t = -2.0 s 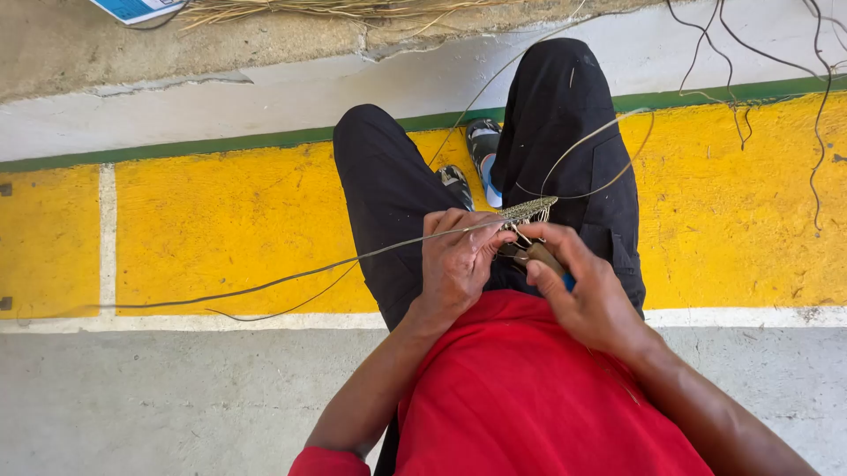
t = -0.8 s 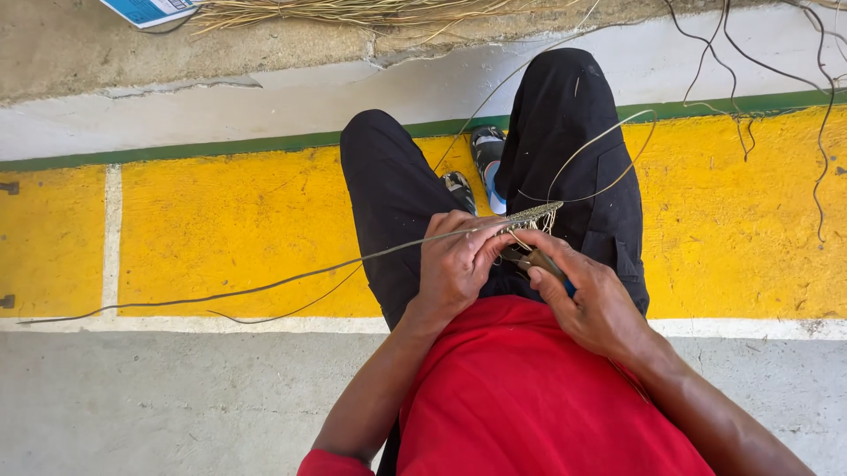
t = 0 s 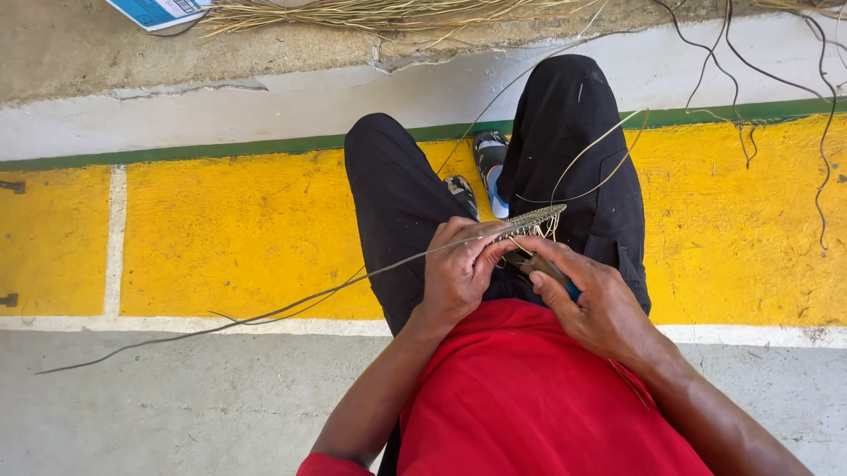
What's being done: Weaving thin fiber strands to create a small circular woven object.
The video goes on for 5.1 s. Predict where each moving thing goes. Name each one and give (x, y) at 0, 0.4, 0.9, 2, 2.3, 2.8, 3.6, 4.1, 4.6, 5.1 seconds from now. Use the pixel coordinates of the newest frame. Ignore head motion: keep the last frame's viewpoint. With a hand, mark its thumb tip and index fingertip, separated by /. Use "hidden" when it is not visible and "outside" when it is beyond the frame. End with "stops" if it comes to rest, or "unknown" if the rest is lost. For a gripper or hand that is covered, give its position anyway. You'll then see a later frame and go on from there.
small round woven fiber disc: (517, 225) (514, 221) (518, 219) (515, 216) (513, 217) (487, 208) (483, 243) (482, 241) (475, 246) (469, 250)
knife with blue-tipped handle: (545, 270) (538, 265) (539, 263) (532, 268) (534, 262) (544, 307) hidden hidden (557, 307) (557, 307)
long pale fiber strand: (622, 122) (608, 116) (609, 115) (596, 109) (595, 108) (582, 81) (629, 221) (620, 200) (608, 192) (611, 190)
left hand: (512, 245)/(508, 223) (505, 241)/(506, 218) (511, 249)/(509, 222) (503, 245)/(504, 218) (506, 249)/(506, 218) (463, 204)/(457, 188) (441, 308)/(435, 294) (461, 269)/(461, 253) (468, 263)/(443, 252) (487, 262)/(442, 271)
right hand: (533, 281)/(522, 239) (529, 272)/(520, 232) (530, 274)/(517, 241) (526, 276)/(517, 237) (528, 272)/(516, 241) (561, 333)/(551, 305) (522, 267)/(525, 249) (521, 267)/(513, 254) stops

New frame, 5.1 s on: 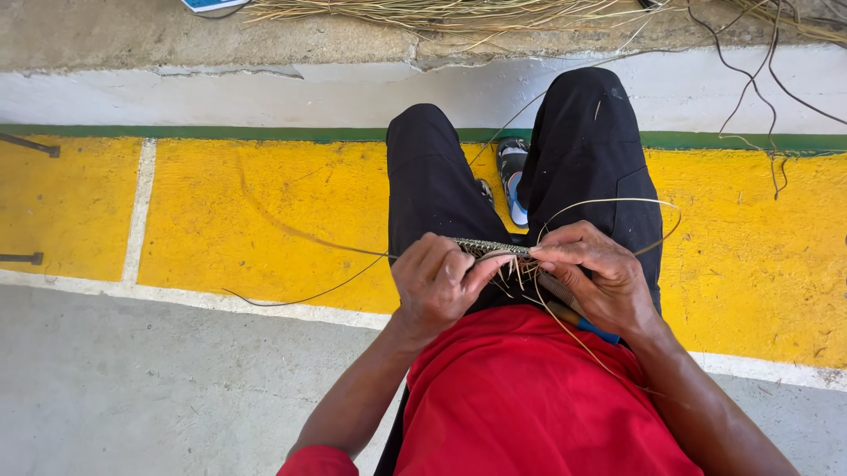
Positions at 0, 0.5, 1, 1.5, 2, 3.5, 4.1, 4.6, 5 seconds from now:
small round woven fiber disc: (492, 250) (513, 259) (529, 263) (530, 267) (529, 256) (528, 268) (532, 263) (536, 261) (539, 266)
long pale fiber strand: (642, 201) (661, 229) (620, 154) (596, 151) (734, 201) (588, 360) (549, 205) (549, 167) (512, 166)
left hand: (509, 263)/(465, 266) (512, 280)/(501, 263) (519, 243)/(529, 231) (523, 241)/(532, 237) (525, 225)/(550, 213) (515, 251)/(540, 238) (515, 237)/(537, 227) (521, 245)/(545, 235) (525, 248)/(546, 237)
right hand: (545, 268)/(534, 256) (553, 284)/(566, 259) (550, 250)/(566, 220) (554, 197)/(555, 222) outside (556, 231)/(546, 212) (549, 208)/(542, 166) (562, 102)/(576, 126) (540, 168)/(561, 190)

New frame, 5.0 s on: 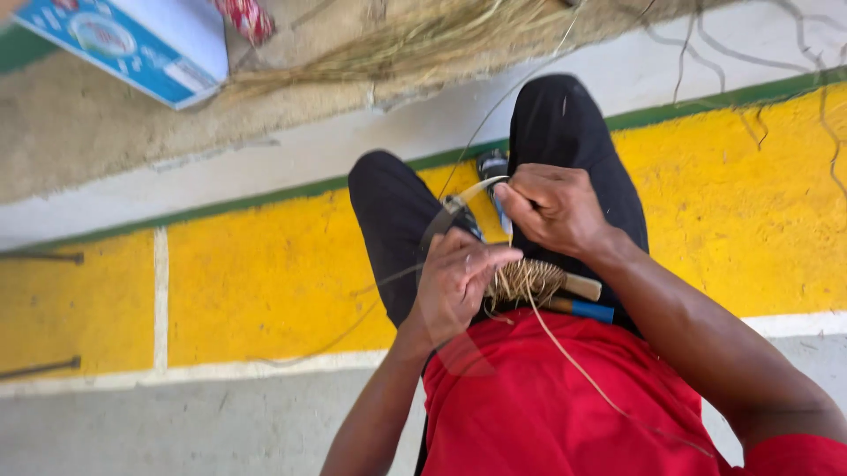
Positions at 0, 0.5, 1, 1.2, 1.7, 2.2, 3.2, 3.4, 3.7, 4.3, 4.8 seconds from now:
long pale fiber strand: (474, 190) (533, 179) (544, 134) (532, 230) (580, 344) (522, 180) (520, 192) (598, 332) (463, 153) (529, 147) (580, 173)
left hand: (501, 265)/(517, 252) (499, 261)/(514, 246) (489, 262)/(516, 242) (488, 264)/(516, 242) (498, 270)/(515, 253) (504, 278)/(522, 261) (507, 266)/(522, 253) (503, 266)/(521, 252) (508, 275)/(523, 264) (491, 249)/(506, 240) (483, 261)/(507, 242)
right hand: (499, 187)/(525, 203) (568, 89)/(559, 105) (564, 256)/(582, 227) (541, 269)/(545, 259) (536, 274)/(527, 262) (545, 136)/(543, 134) (539, 144)/(536, 158) (520, 236)/(517, 235) (496, 143)/(535, 168) (646, 232)/(656, 218) (532, 271)/(534, 258)

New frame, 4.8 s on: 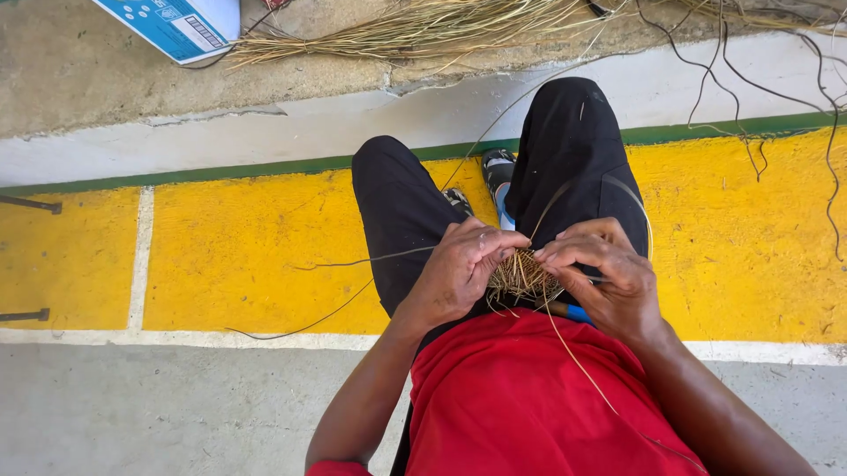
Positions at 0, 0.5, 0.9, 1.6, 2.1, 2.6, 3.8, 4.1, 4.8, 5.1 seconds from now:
small round woven fiber disc: (520, 272) (520, 282) (528, 284) (532, 286) (536, 289) (529, 276) (523, 275) (521, 277) (535, 299) (540, 291)
long pale fiber strand: (609, 178) (612, 348) (589, 371) (524, 231) (560, 158) (547, 242) (612, 201) (619, 257) (579, 376) (526, 242)
left hand: (496, 257)/(524, 240) (515, 271)/(531, 253) (506, 282)/(532, 266) (518, 279)/(535, 266) (523, 276)/(527, 254) (504, 261)/(526, 251) (508, 263)/(533, 243) (510, 261)/(535, 242) (504, 298)/(536, 279) (511, 290)/(537, 270)
right hand: (546, 272)/(551, 259) (547, 277)/(541, 264) (526, 256)/(523, 249) (520, 172)/(552, 196) outside/(598, 2) (547, 249)/(544, 229) (545, 282)/(545, 271) (540, 275)/(541, 266) (532, 291)/(523, 286) (545, 208)/(530, 201)

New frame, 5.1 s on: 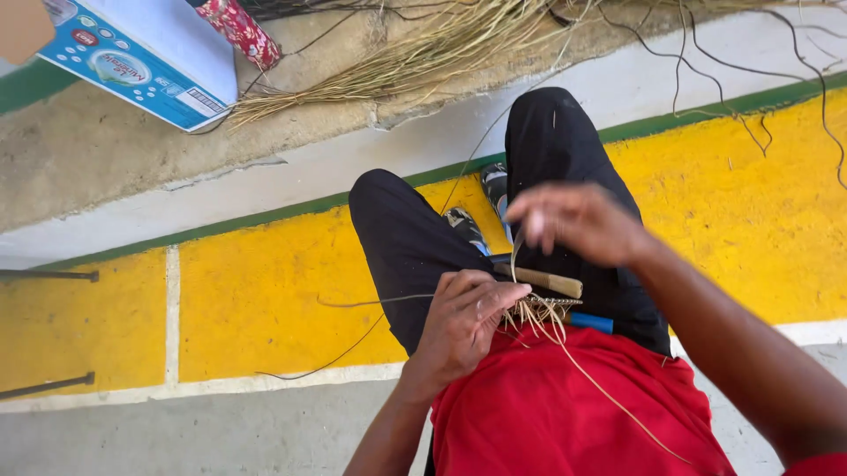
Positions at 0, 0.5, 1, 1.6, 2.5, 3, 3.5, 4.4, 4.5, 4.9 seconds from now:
small round woven fiber disc: (532, 305) (532, 297) (523, 289) (526, 283) (522, 290) (518, 305) (524, 319) (495, 304) stops
long pale fiber strand: (515, 258) (495, 217) (548, 146) (567, 179) (600, 234) (591, 367) (570, 403) (509, 262) (509, 262) (511, 254)
left hand: (505, 308)/(525, 286) (513, 293)/(527, 282) (505, 279)/(504, 267) (523, 278)/(524, 260) (521, 283)/(528, 261) (518, 307)/(519, 279) (532, 347)/(512, 334) (515, 334)/(479, 336) (515, 332)/(479, 334) (494, 316)/(497, 303)
right hand: (528, 224)/(514, 218) (469, 103)/(487, 124) (516, 215)/(511, 227) unknown

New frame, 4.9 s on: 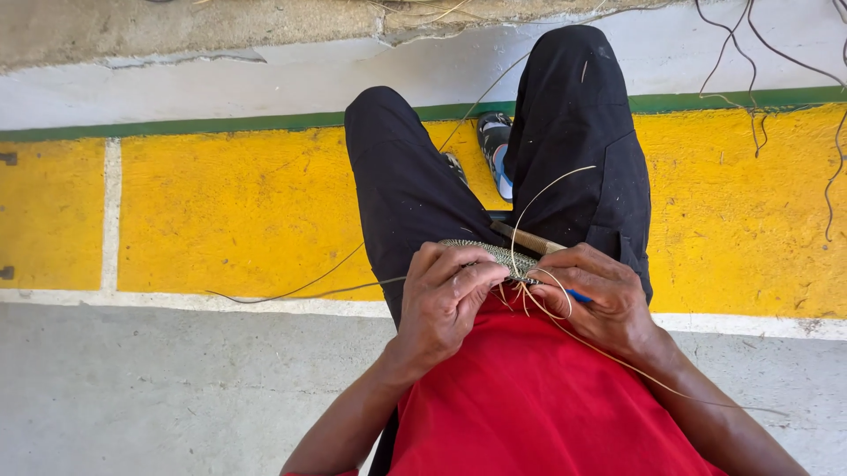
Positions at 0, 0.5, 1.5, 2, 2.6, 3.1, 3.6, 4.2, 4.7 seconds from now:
small round woven fiber disc: (496, 260) (506, 269) (524, 263) (527, 261) (522, 262) (526, 264) (519, 271) (523, 270) (518, 266)
long pale fiber strand: (523, 214) (567, 261) (601, 133) (596, 184) (644, 275) (584, 321) (563, 188) (603, 131) (572, 185)
left hand: (497, 279)/(505, 267) (502, 261)/(511, 251) (511, 265)/(527, 249) (516, 245)/(540, 234) (517, 247)/(544, 230) (515, 249)/(539, 234) (506, 251)/(537, 243) (509, 259)/(519, 246) (495, 247)/(521, 230)
right hand: (535, 294)/(535, 275) (536, 237)/(521, 230) (578, 212)/(582, 241) (654, 282)/(670, 287) (541, 255)/(551, 250) (555, 245)/(554, 232) (639, 126)/(618, 142) (519, 150)/(508, 160) (594, 149)/(580, 145)

